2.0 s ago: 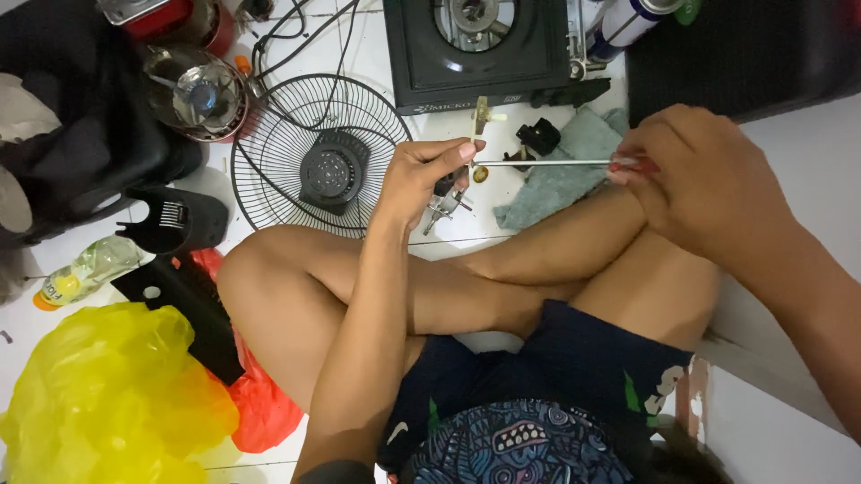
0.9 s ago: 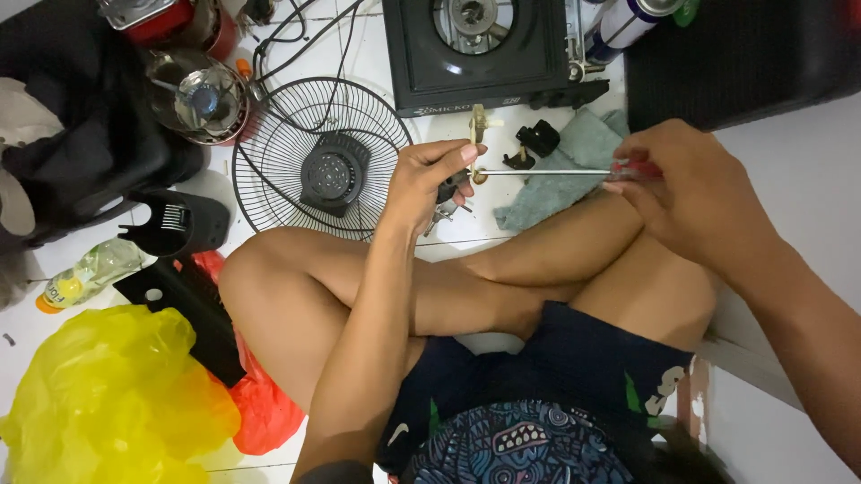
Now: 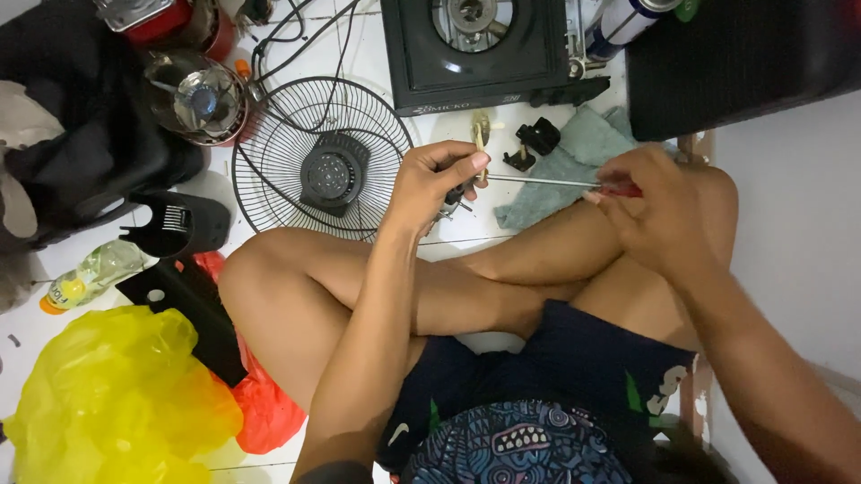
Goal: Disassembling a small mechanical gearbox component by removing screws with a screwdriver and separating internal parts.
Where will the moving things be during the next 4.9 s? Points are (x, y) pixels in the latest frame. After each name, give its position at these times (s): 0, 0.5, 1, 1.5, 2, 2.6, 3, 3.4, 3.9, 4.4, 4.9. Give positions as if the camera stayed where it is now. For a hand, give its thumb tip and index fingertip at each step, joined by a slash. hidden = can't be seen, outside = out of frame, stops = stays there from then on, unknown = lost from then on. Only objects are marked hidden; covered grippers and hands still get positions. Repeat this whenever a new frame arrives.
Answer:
red-handled screwdriver: (570, 184) (561, 206) (595, 194) (630, 170) (598, 179) (615, 168) stops
cream plastic gear with link arm: (480, 133) (486, 137) (502, 146) (499, 133) (500, 133) (511, 172) (533, 176) (564, 184) (554, 197) (576, 184) (572, 183)
black plastic gearbox cover: (455, 194) (460, 191) (461, 181) (461, 188) (468, 188) (469, 198) (468, 192) (494, 155) (544, 149) (486, 151) (474, 160)
left hand: (483, 159)/(487, 160) (483, 156)/(486, 159) (496, 182)/(498, 170) (482, 165)/(487, 155) (481, 166)/(490, 153) (487, 191)/(501, 175) (485, 172)/(492, 169) (498, 185)/(503, 110) (532, 164)/(550, 143) (479, 167)/(479, 150) (459, 166)/(466, 151)
right hand: (593, 198)/(604, 173) (568, 223)/(578, 200) (625, 192)/(625, 182) (658, 186)/(673, 153) (630, 177)/(619, 164) (528, 161)/(523, 153) (547, 164)/(544, 161) (581, 168)/(578, 168) (567, 186)/(566, 182) (592, 172)/(592, 171) (589, 171)/(589, 172)

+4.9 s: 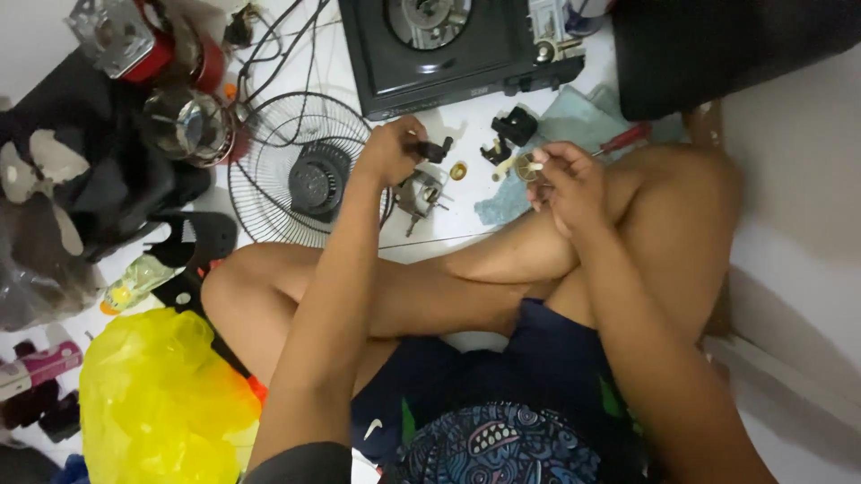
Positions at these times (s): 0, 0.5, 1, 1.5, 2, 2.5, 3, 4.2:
red-handled screwdriver: (601, 149) (601, 149) (601, 149) (591, 156) (584, 158) (579, 158) (593, 143) (545, 147)
cream plastic gear with link arm: (522, 168) (521, 169) (482, 191) (460, 182) (441, 180) (432, 173) (432, 171) (466, 165)
left hand: (418, 158)/(423, 142) (417, 144)/(422, 136) (455, 197)/(462, 173) (448, 196)/(455, 164) (430, 192)/(437, 164) (422, 185)/(427, 160) (419, 184)/(420, 164) (423, 185)/(434, 173)
right hand: (539, 154)/(540, 155) (536, 155)/(538, 155) (500, 177)/(501, 171) (583, 139)/(579, 125) (587, 137)/(588, 140) (573, 142)/(576, 144) (557, 154)/(549, 135) (475, 140)/(472, 180)

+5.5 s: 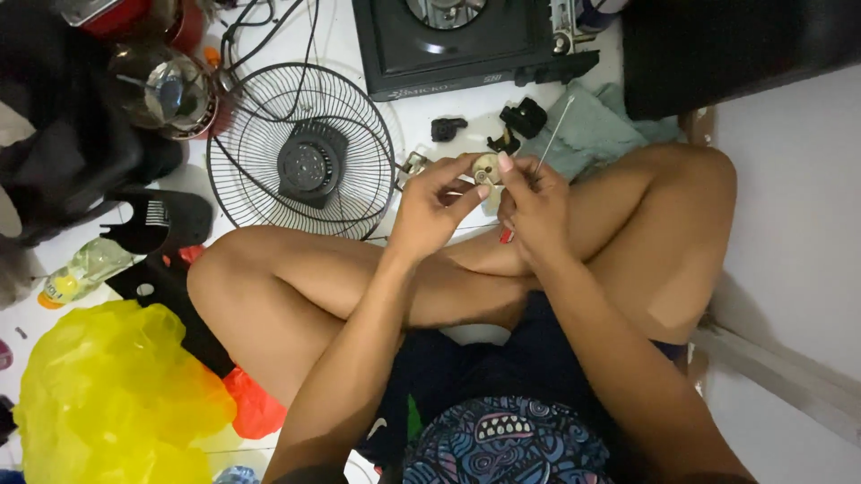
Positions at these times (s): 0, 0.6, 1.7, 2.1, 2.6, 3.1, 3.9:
red-handled screwdriver: (540, 165) (559, 167) (576, 200) (583, 238) (569, 288) (552, 332) (539, 322)
cream plastic gear with link arm: (488, 175) (484, 182) (495, 227) (497, 203) (493, 218) (490, 254) (470, 242)
left hand: (486, 194)/(481, 158) (479, 195)/(478, 150) (499, 253)/(469, 185) (477, 223)/(467, 182) (476, 221)/(469, 187) (471, 247)/(471, 228) (463, 235)/(482, 217)
right hand: (509, 163)/(504, 178) (508, 173)/(502, 177) (527, 213)/(517, 239) (514, 214)/(515, 206) (513, 229)/(518, 215) (506, 256)/(517, 261) (483, 266)/(508, 251)

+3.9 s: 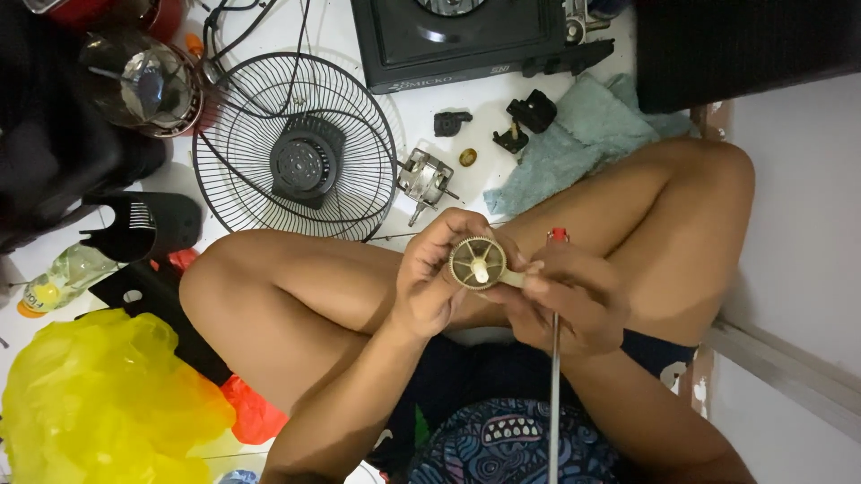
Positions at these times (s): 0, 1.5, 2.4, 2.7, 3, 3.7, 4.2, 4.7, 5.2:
red-handled screwdriver: (556, 352) (561, 268) (529, 261) (523, 260) (531, 268) (505, 291) (506, 297) stops
cream plastic gear with link arm: (480, 265) (476, 219) (468, 227) (459, 231) (442, 215) (432, 196) stops
left hand: (473, 261)/(492, 237) (501, 252)/(478, 183) (442, 235)/(491, 192) (431, 238)/(482, 188) (420, 223)/(464, 174) (410, 178)/(454, 176) (415, 181)/(455, 185) stops
right hand: (492, 287)/(522, 277) (506, 254)/(490, 241) (509, 267)/(509, 265) (505, 278)/(506, 247) (533, 286)/(521, 244) (525, 332)/(501, 286) (528, 327)/(496, 301) (529, 324)/(488, 311) (533, 324)/(492, 309)

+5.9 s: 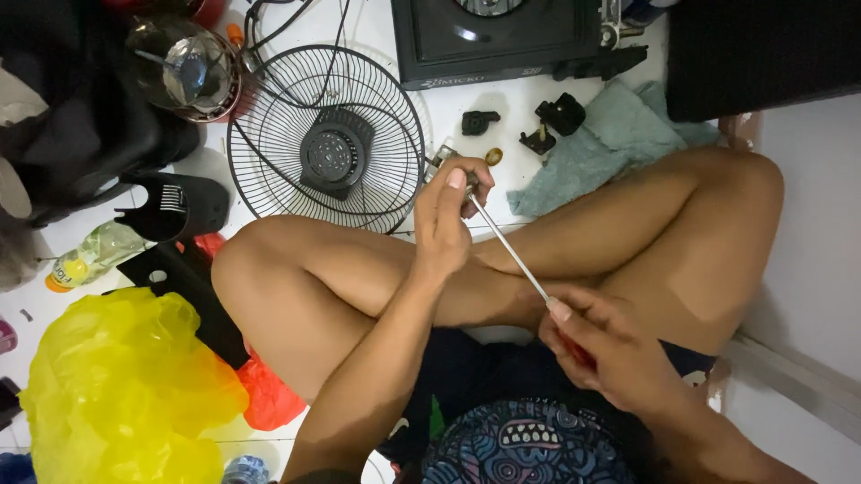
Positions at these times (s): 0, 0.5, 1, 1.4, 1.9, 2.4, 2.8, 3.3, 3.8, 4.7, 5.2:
red-handled screwdriver: (537, 285) (536, 283) (533, 244) (551, 239) (542, 238) (553, 238) (555, 230) (550, 235) (544, 257) (560, 237) (557, 235)
cream plastic gear with link arm: (468, 188) (473, 186) (470, 175) (468, 167) (466, 158) (460, 161) (456, 163) (449, 165) (448, 178) (459, 167) (455, 164)
left hand: (456, 175)/(490, 183) (462, 175)/(492, 184) (473, 154)/(497, 171) (484, 160)/(496, 184) (451, 137)/(484, 151) (461, 144)/(490, 162) (460, 138)/(491, 154) (428, 146)/(469, 149) (430, 166)/(468, 162) (446, 161)/(482, 152) (441, 159)/(476, 147)
right hand: (562, 309)/(532, 303) (559, 287)/(541, 329) (551, 254)/(544, 289) (560, 249)/(575, 260) (569, 242)/(559, 281) (559, 259)/(580, 240) (568, 244)/(574, 271) (582, 248)/(576, 277) (592, 276)/(574, 279) (594, 265)/(601, 251) (581, 261)/(610, 251)

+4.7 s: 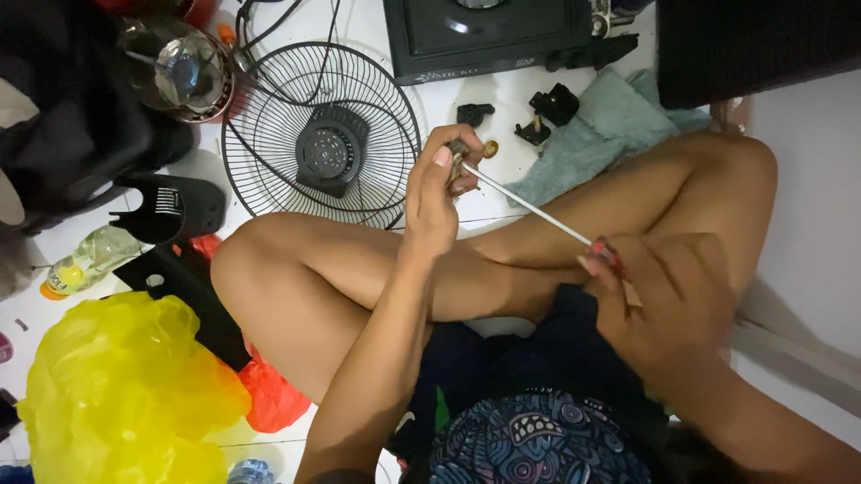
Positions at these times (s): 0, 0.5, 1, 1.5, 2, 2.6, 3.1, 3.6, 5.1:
left hand: (445, 154)/(480, 144) (440, 152)/(474, 140) (436, 163)/(476, 137) (442, 162)/(482, 138) (444, 164)/(482, 137) (449, 161)/(486, 137) (448, 157)/(490, 135) (447, 142)/(495, 121) (464, 158)/(499, 127)
right hand: (596, 254)/(604, 239) (583, 250)/(612, 239) (599, 254)/(605, 238) (581, 262)/(606, 241) (588, 258)/(608, 246) (595, 248)/(603, 249) (601, 249)/(608, 243) (575, 253)/(607, 237) (600, 242)/(618, 230)

